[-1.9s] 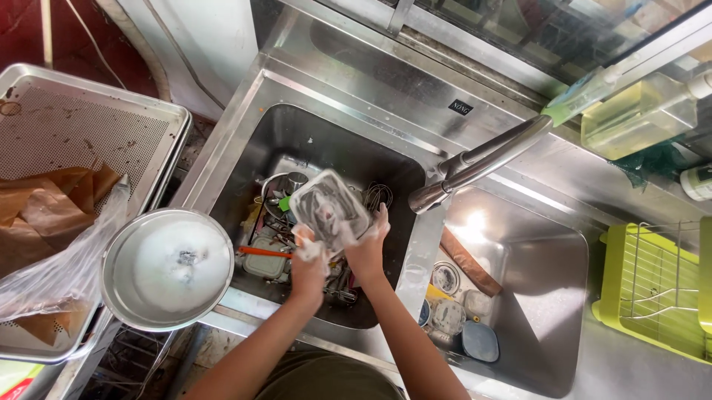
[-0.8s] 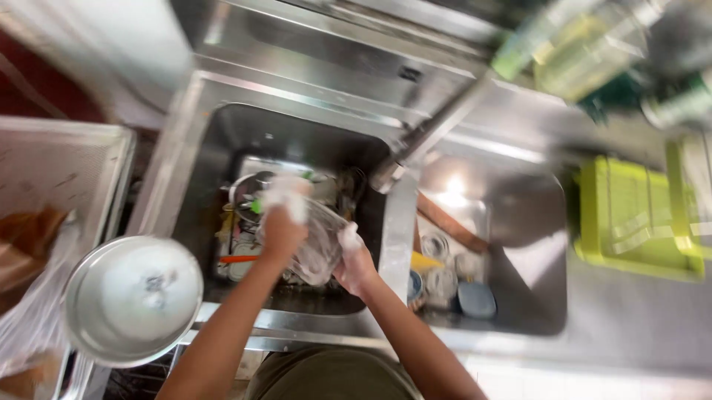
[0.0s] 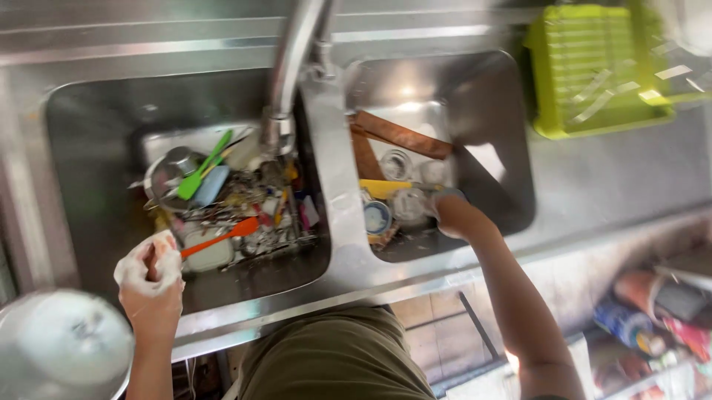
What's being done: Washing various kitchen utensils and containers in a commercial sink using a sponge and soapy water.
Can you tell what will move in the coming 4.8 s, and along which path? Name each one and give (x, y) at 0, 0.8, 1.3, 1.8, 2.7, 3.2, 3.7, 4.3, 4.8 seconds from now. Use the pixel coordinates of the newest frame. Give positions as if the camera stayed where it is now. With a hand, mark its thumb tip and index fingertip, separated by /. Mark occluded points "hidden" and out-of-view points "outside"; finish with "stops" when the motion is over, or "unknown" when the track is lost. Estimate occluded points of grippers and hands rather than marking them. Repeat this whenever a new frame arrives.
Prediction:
soapy pink sponge: (156, 256) (87, 335) (40, 382) outside (222, 222) (208, 192) (237, 206) (176, 199) (167, 241)
clear rectangular container lid: (421, 211) (411, 244) stops
cream square lid: (207, 250) (207, 250) (207, 250) (190, 231) (222, 211) (222, 215) (216, 231) (207, 233) (193, 194)
left hand: (170, 250)/(173, 246) (122, 359)/(100, 325) (53, 374)/(35, 360) (23, 378)/outside (240, 229)/(215, 213) (252, 223)/(227, 208) (250, 223)/(233, 202) (183, 208)/(178, 173) (176, 226)/(166, 225)
right hand: (446, 219)/(428, 208) (241, 244)/(252, 244) (232, 244)/(234, 245) (206, 240)/(195, 226) (248, 203)/(231, 201) (234, 218)/(227, 218) (229, 245)/(215, 223) (237, 214)/(246, 198) (233, 170)/(214, 171)

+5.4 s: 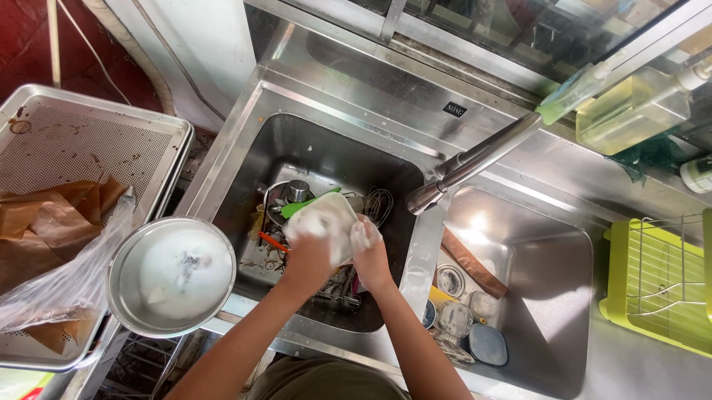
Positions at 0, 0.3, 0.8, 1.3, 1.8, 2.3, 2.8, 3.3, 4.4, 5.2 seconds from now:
soapy pink sponge: (315, 228) (343, 240) (348, 237) (314, 226) (337, 270) (217, 255) (181, 269) (192, 282) (218, 264) (321, 174)
cream square lid: (328, 227) (328, 232) (330, 235) (343, 260) (358, 245) (460, 313) (461, 330) stops
metal mesh strainer: (289, 203) (289, 203) (289, 203) (289, 203) (289, 203) (289, 203) (289, 203) (289, 203) (325, 221) (358, 206)
light blue square lid: (303, 215) (303, 215) (303, 215) (303, 215) (303, 215) (303, 215) (303, 215) (318, 211) (283, 189) (283, 189)
left hand: (329, 250)/(315, 233) (349, 247)/(346, 234) (355, 244)/(352, 233) (328, 248)/(335, 243) (352, 266)/(346, 269) (232, 248)/(227, 258) (197, 300)/(183, 282) (194, 313)/(189, 291) (230, 270)/(226, 241) (334, 187)/(337, 164)
right hand: (357, 223)/(347, 218) (364, 225)/(352, 216) (374, 218)/(354, 214) (353, 239)/(352, 243) (374, 258)/(379, 247) (472, 326)/(469, 318) (343, 249)/(346, 247) (312, 233)/(312, 235) (367, 209)/(356, 216) (407, 199)/(389, 198)

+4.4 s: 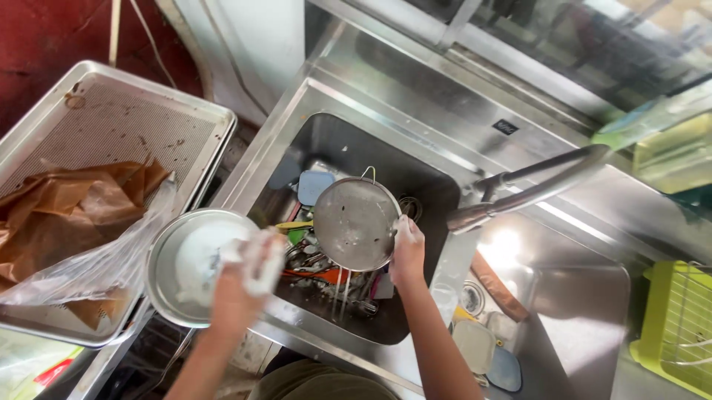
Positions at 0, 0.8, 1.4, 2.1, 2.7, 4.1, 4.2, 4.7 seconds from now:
soapy pink sponge: (263, 254) (372, 178) (334, 229) (290, 209) (373, 207) (346, 202) (359, 192) (353, 230)
metal mesh strainer: (356, 223) (393, 213) (365, 220) (362, 223) (358, 222) (366, 230) (352, 222) (370, 222)
left hand: (273, 261)/(272, 233) (382, 192)/(389, 171) (347, 219)/(349, 222) (317, 209)/(307, 202) (371, 216)/(380, 199) (364, 235)/(373, 224) (366, 212)/(366, 206) (379, 232)/(383, 223)
right hand: (404, 217)/(392, 223) (449, 212)/(429, 209) (356, 242)/(355, 236) (388, 275)/(393, 289) (383, 286)/(386, 303) (389, 291)/(393, 311) (379, 296)/(383, 314) (393, 290)/(396, 309)

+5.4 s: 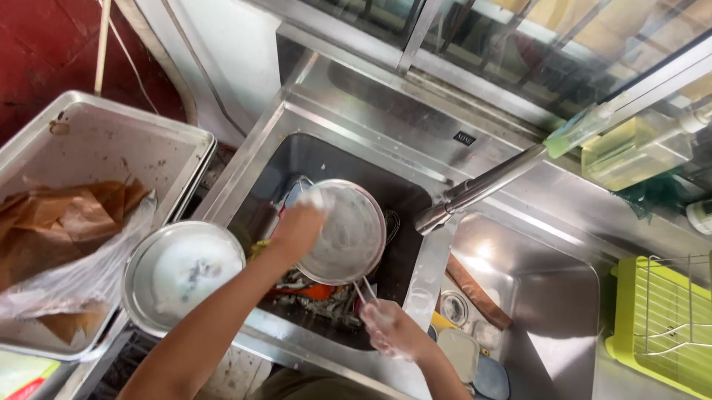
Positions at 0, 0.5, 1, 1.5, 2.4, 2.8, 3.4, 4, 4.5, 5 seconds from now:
soapy pink sponge: (315, 202) (339, 229) (344, 213) (352, 233) (283, 244) (322, 243) (335, 235) (320, 221) (305, 257) (234, 245)
metal mesh strainer: (337, 231) (354, 227) (319, 223) (334, 218) (323, 212) (323, 223) (342, 238) (358, 240) (344, 250) (500, 300)
left hand: (335, 215)/(338, 196) (346, 242)/(350, 232) (345, 216)/(348, 207) (360, 231)/(352, 219) (300, 240)/(301, 230) (344, 264)/(353, 247) (355, 237)/(343, 222) (324, 233)/(322, 215) (310, 236)/(319, 234) (251, 249)/(245, 238)
right hand: (366, 304)/(370, 322) (364, 277)/(359, 293) (347, 288)/(349, 305) (361, 288)/(363, 305) (352, 273)/(346, 249) (335, 279)/(331, 266) (349, 265)/(348, 268) (362, 279)/(360, 272) (346, 297)/(346, 278) (505, 360)/(496, 343)

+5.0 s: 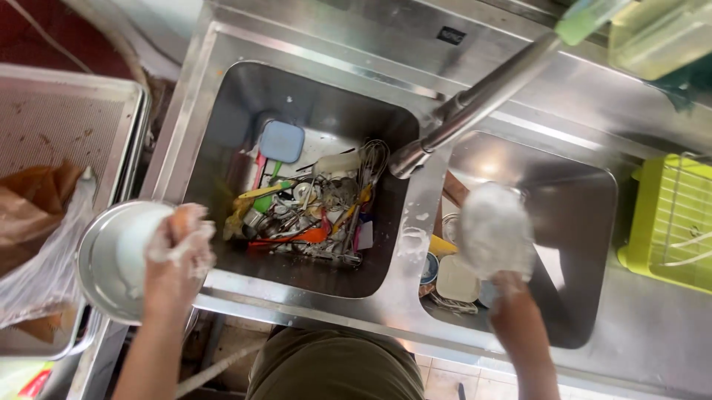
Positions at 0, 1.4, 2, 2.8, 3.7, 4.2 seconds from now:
soapy pink sponge: (186, 228) (161, 272) (229, 221) (310, 203) (318, 204) (230, 221)
metal mesh strainer: (495, 232) hidden hidden (451, 233) stops
small shallow metal cup: hidden hidden (251, 200) (334, 222) (341, 228) (463, 241)
left hand: (207, 228)/(199, 217) (175, 275)/(152, 258) (236, 215)/(235, 203) (321, 190)/(314, 191) (331, 236)/(330, 216) (245, 223)/(237, 225)
right hand: (501, 295)/(492, 278) (293, 213)/(296, 216) (264, 179)/(238, 172) (340, 197)/(333, 192) (358, 188)/(321, 200) (451, 242)/(457, 233)

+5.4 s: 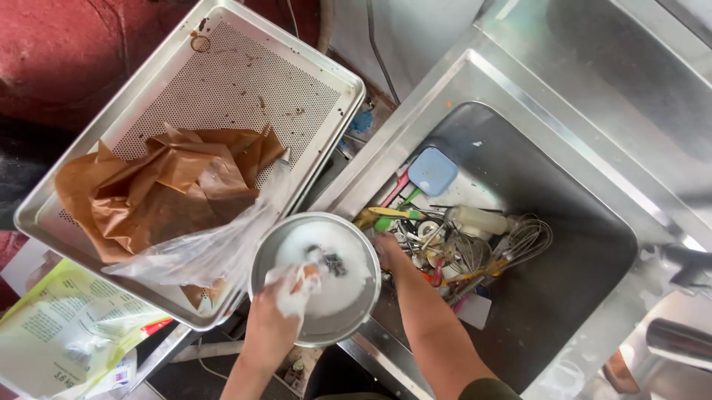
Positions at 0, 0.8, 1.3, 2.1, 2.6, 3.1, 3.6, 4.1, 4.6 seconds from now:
soapy pink sponge: (300, 280) (305, 278) (500, 309) (517, 320) (485, 316) (490, 340) (500, 368) (477, 335) (424, 305)
steel cup: (376, 239) (374, 232) (407, 259) (505, 340) (519, 312) (500, 352) (509, 363) (490, 331) outside
left hand: (306, 284)/(304, 270) (308, 293)/(312, 273) (518, 312)/(515, 304) (540, 321)/(537, 302) (491, 306)/(502, 295) (494, 357)/(489, 349) (483, 386)/(501, 383) (467, 349)/(475, 344) (422, 322)/(424, 305)
right hand: (369, 236)/(370, 233) (387, 229)/(380, 237) (470, 321)/(469, 303) (504, 349)/(493, 339) (548, 339)/(527, 312) outside/(512, 321) outside/(518, 327) (485, 352)/(512, 324) outside

